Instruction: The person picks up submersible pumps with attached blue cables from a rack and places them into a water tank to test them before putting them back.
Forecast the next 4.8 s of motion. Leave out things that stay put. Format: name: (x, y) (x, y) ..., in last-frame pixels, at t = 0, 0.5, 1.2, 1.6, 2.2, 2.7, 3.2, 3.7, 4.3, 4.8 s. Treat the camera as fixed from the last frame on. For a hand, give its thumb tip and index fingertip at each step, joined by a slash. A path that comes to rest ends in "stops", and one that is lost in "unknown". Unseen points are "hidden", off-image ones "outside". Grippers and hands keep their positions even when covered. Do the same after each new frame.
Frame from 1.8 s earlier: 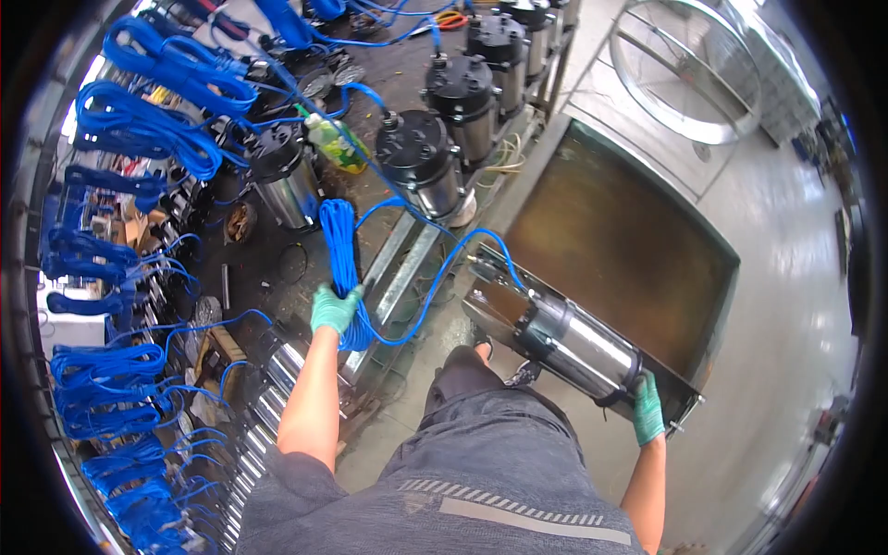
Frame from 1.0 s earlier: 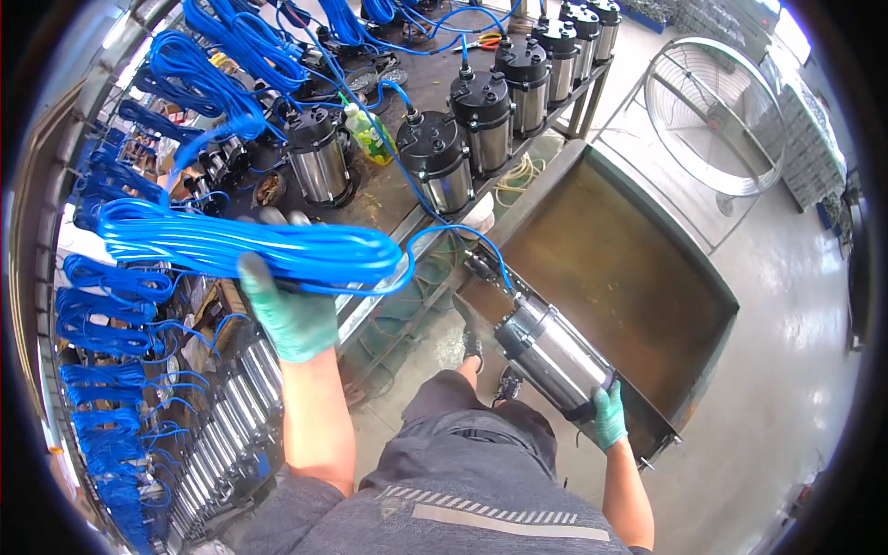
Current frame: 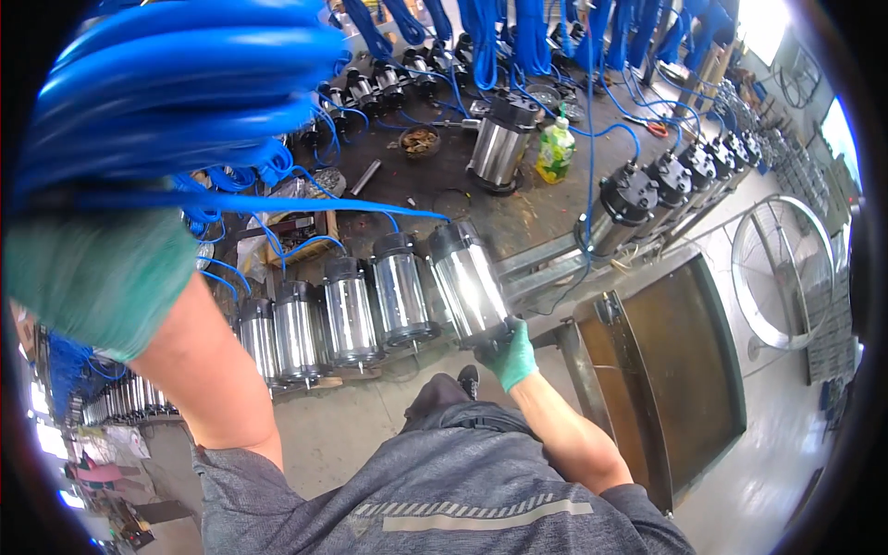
coiled blue pump cable: (173, 97) (202, 155) (322, 67) (326, 78) (324, 66) stops
steel submersible pump with black cap: (501, 144) (501, 144) (501, 144) (501, 144) (501, 144) (501, 144) (523, 153) (517, 166) (585, 226) (599, 378)
right hand: (514, 316)/(495, 323) (509, 297)/(485, 318) (531, 311)/(510, 332) (588, 350)/(563, 362) (606, 435)/(585, 438) (570, 505)/(555, 503) (563, 513)/(549, 512) (571, 495)/(559, 495) (594, 440)/(587, 437) (635, 411)/(610, 407)

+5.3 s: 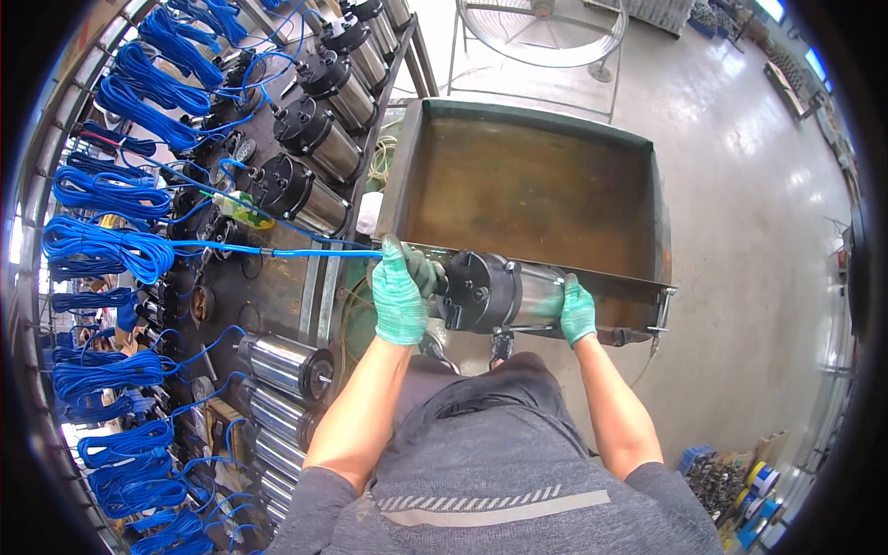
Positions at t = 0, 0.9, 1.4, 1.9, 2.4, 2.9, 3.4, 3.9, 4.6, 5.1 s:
steel submersible pump with black cap: (502, 294) (513, 293) (529, 281) (526, 282) (533, 289) (505, 297) (505, 295) (489, 291) (473, 287) (469, 286)
coiled blue pump cable: (108, 247) (108, 247) (109, 247) (77, 247) (230, 290) (276, 276) stops
metal T-handle test fitting: hidden hidden hidden hidden hidden hidden hidden hidden (657, 307) (611, 310)
left hand: (384, 237)/(404, 272) (435, 296)/(431, 292) (149, 245)/(135, 258) (128, 239)/(108, 237) (263, 295)/(256, 293) (407, 288)/(406, 281) (423, 275)/(420, 269) (445, 297)/(428, 272) (433, 294)/(413, 275) (427, 293)/(407, 274)
right hand: (570, 275)/(559, 291) (575, 274)/(569, 286) (584, 267)/(571, 272) (583, 264)/(572, 269) (583, 270)/(572, 276) (575, 274)/(569, 285) (571, 276)/(574, 291) (572, 293)/(577, 301) (647, 320)/(652, 330) (616, 319)/(623, 320)

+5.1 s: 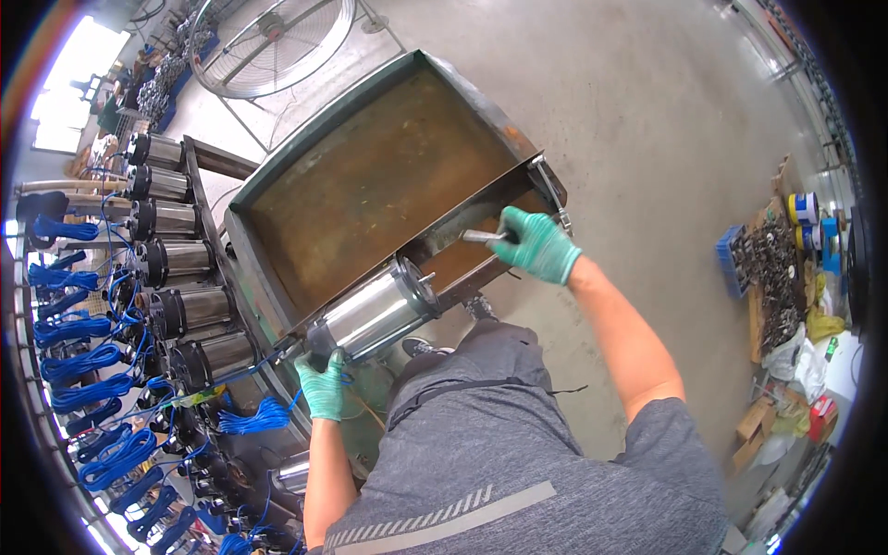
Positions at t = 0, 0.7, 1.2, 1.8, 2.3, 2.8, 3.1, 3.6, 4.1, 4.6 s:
metal T-handle test fitting: (486, 237) (439, 269) stops
left hand: (340, 351)/(316, 349) (339, 358)/(308, 347) (342, 356)/(309, 345) (342, 353)/(312, 347) (342, 355)/(312, 348) (344, 351)/(313, 346) (344, 352)/(315, 347) (348, 353)/(311, 347) (359, 346)/(326, 341) (370, 335)/(332, 333)
right hand: (496, 242)/(508, 234) (443, 274)/(436, 262) (440, 271)/(429, 263) (450, 267)/(432, 262) (446, 257)/(446, 260) (445, 255)/(449, 261) (439, 248)/(456, 268) (442, 257)/(449, 250) (444, 252)/(441, 248) (450, 236)/(448, 244)

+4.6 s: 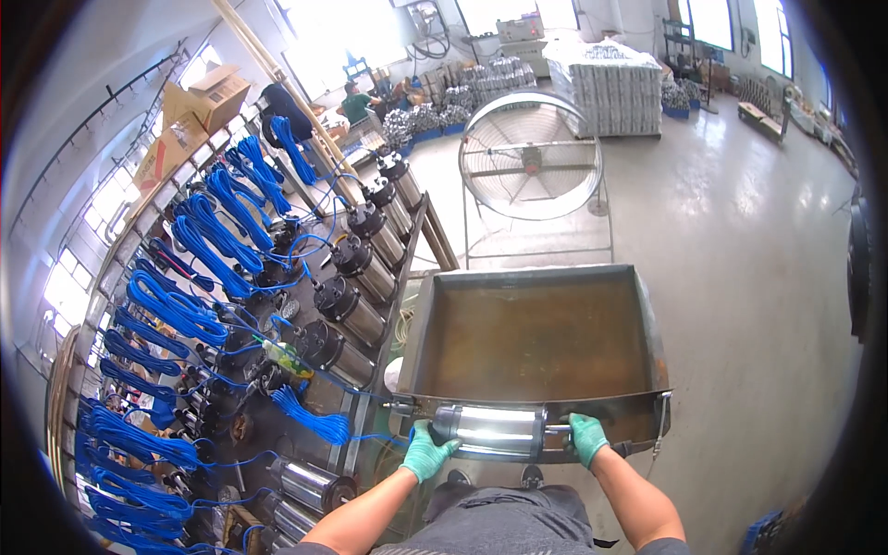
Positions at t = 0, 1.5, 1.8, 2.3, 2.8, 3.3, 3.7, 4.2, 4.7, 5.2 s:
metal air nozzle with hose: (663, 418) (663, 418) (663, 418) (663, 418) (670, 412) (595, 443) (591, 444) (590, 446) (669, 427) (665, 414)
right hand: (574, 415)/(566, 420) (572, 417)/(572, 421) (572, 416)/(568, 435) (641, 423)/(656, 418) (664, 391)/(676, 397) (599, 423)/(594, 424) (593, 422)/(586, 425) (592, 422)/(586, 427) (674, 419)/(682, 411) (665, 392)/(678, 390)

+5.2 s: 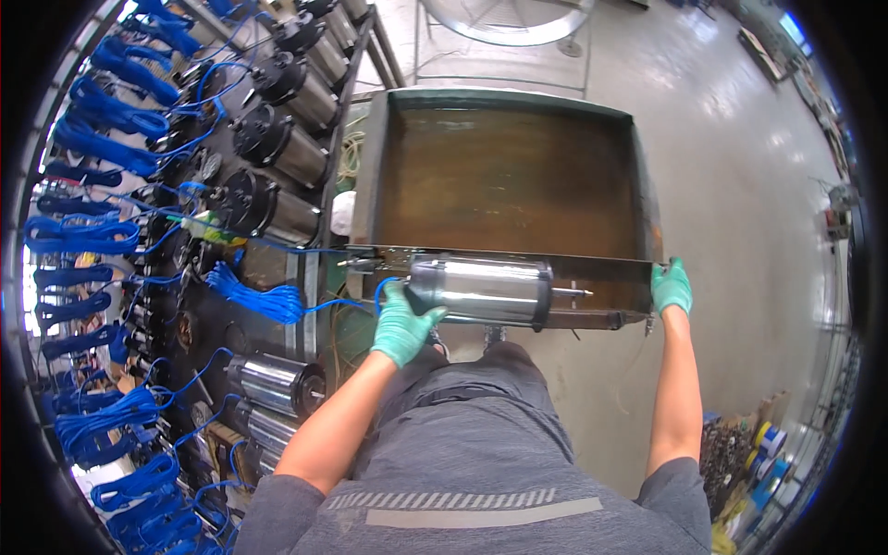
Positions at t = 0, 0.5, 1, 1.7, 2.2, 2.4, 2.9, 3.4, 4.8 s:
steel submersible pump with black cap: (479, 290) (488, 290) (493, 290) (496, 290) (496, 289) (497, 289) (495, 290) (496, 289) (487, 286)
metal T-handle test fitting: (361, 264) (371, 260) (400, 281) stops
left hand: (437, 312)/(411, 287) (366, 266)/(360, 243) (381, 276)/(387, 275) (392, 289)/(402, 269) (399, 292)/(405, 270) (391, 285)/(407, 275) (393, 292)/(398, 258) (392, 290)/(401, 260) (396, 284)/(387, 277)
right hand: (659, 264)/(670, 265) (548, 259)/(554, 253) (554, 259)/(558, 254) (554, 259)/(558, 254) (555, 259)/(558, 254) (554, 258)/(557, 253) (554, 259)/(556, 254) (554, 259)/(557, 255) (545, 258)/(549, 256)

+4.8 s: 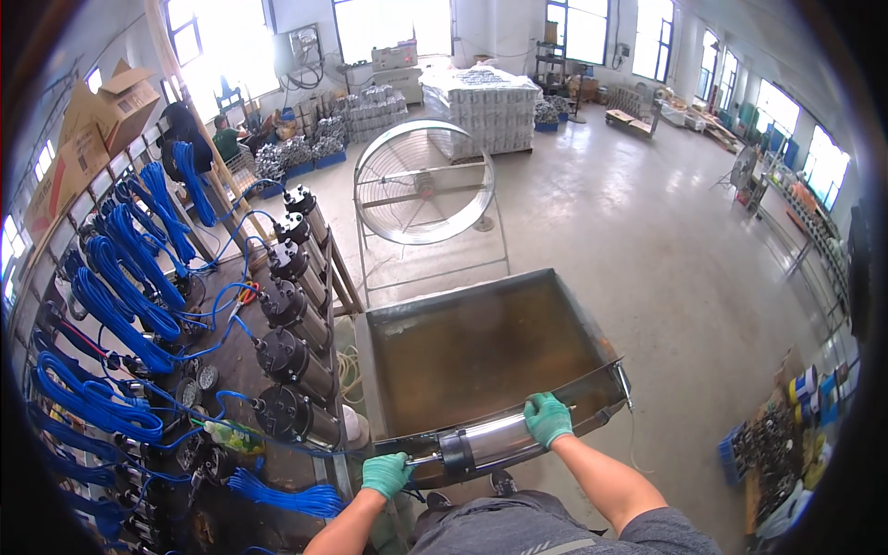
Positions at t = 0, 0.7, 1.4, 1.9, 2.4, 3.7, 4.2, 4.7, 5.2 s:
steel submersible pump with black cap: (494, 441) (493, 440) (492, 440) (491, 439) (495, 440) (495, 442) (488, 445) (469, 448) (496, 440)
metal T-handle test fitting: (422, 461) (422, 460) (423, 459) (420, 458) (425, 459) (424, 462) (410, 464) (393, 463) hidden
left hand: (418, 465)/(407, 463) (425, 469)/(420, 457) (419, 460)/(423, 469) (419, 471)/(408, 474) (423, 461)/(422, 469) (423, 470)/(420, 454) (409, 468)/(396, 469) (395, 471)/(380, 446) (436, 464)/(422, 447)
right hand: (530, 402)/(531, 400) (530, 403)/(532, 400) (529, 402)/(530, 400) (529, 403)/(530, 400) (531, 402)/(533, 399) (534, 401)/(534, 397) (524, 403)/(528, 403) (536, 398)/(542, 385) (609, 394)/(603, 403)

